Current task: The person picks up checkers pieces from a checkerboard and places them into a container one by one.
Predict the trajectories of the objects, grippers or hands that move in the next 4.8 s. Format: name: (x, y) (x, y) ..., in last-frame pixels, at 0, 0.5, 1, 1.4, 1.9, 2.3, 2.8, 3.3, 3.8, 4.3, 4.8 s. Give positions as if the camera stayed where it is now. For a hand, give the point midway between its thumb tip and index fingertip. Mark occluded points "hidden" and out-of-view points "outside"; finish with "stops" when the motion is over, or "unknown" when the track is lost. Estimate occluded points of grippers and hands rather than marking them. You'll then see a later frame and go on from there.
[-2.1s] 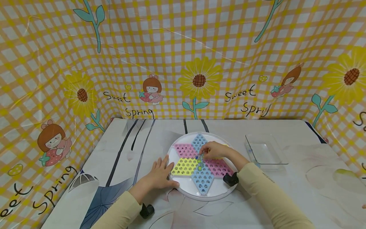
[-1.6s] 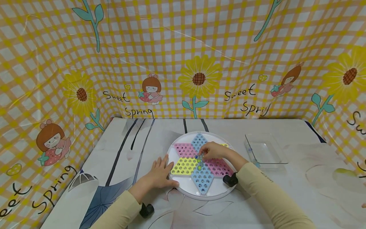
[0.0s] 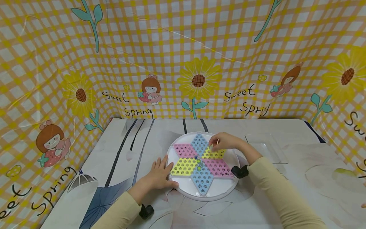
clear glass marble: (210, 148) (218, 144) (226, 141) (233, 139) (243, 139) (248, 138) (257, 139) (261, 139) (266, 143) (264, 154) hidden
right hand: (221, 148) (228, 145) (235, 142) (241, 140) (251, 140) (257, 139) (264, 140) (268, 141) (273, 144) (275, 145) (267, 142)

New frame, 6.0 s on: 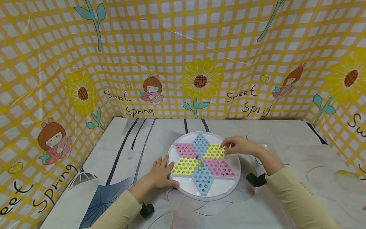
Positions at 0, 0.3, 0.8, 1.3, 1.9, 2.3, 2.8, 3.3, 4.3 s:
clear glass marble: (202, 164) (202, 164) (202, 164) (202, 164) (202, 164) (202, 164) (202, 164) (203, 160) (213, 148)
right hand: (232, 150) (226, 153) (218, 157) (213, 160) (212, 164) (212, 166) (214, 166) (215, 161) (223, 149)

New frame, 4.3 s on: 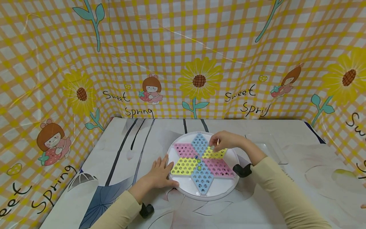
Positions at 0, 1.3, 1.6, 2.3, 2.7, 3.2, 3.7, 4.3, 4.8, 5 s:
clear glass marble: (212, 148) (236, 138) (240, 138) (255, 137) (262, 139) (268, 141) (272, 144) (268, 160) hidden hidden
right hand: (222, 149) (243, 139) (248, 139) (262, 138) (269, 140) (274, 143) (277, 144) (275, 143) (254, 141) (246, 141)

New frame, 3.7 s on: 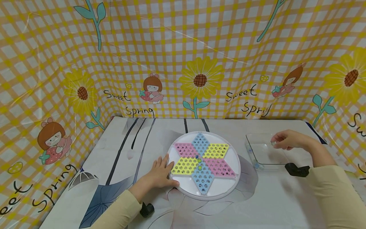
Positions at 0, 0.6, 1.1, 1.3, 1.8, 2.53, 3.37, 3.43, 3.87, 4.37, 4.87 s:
clear glass marble: (273, 144) (269, 161) hidden hidden hidden hidden hidden hidden hidden hidden hidden
right hand: (279, 144) (276, 143) (255, 141) (246, 141) (227, 147) (211, 156) (210, 160) stops

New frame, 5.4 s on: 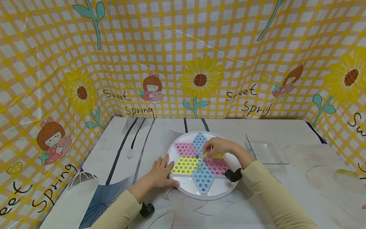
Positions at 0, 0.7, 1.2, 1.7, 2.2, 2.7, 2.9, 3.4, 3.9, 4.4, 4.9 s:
green glass marble: (205, 155) (215, 146) (223, 144) (234, 140) (245, 138) (255, 138) (258, 137) (266, 137) (272, 139) (267, 154) (267, 154)
right hand: (216, 155) (225, 147) (233, 144) (242, 141) (253, 140) (263, 139) (266, 138) (273, 138) (278, 139) (280, 141) (267, 138)

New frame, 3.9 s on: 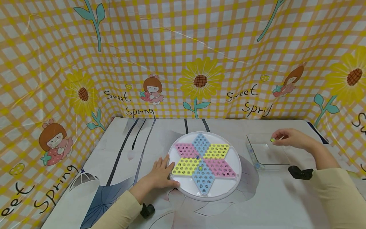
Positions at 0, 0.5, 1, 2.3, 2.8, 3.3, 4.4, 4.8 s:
green glass marble: (273, 140) (267, 155) stops
right hand: (279, 140) (281, 141) (268, 139) (223, 154) (215, 162) (211, 166) stops

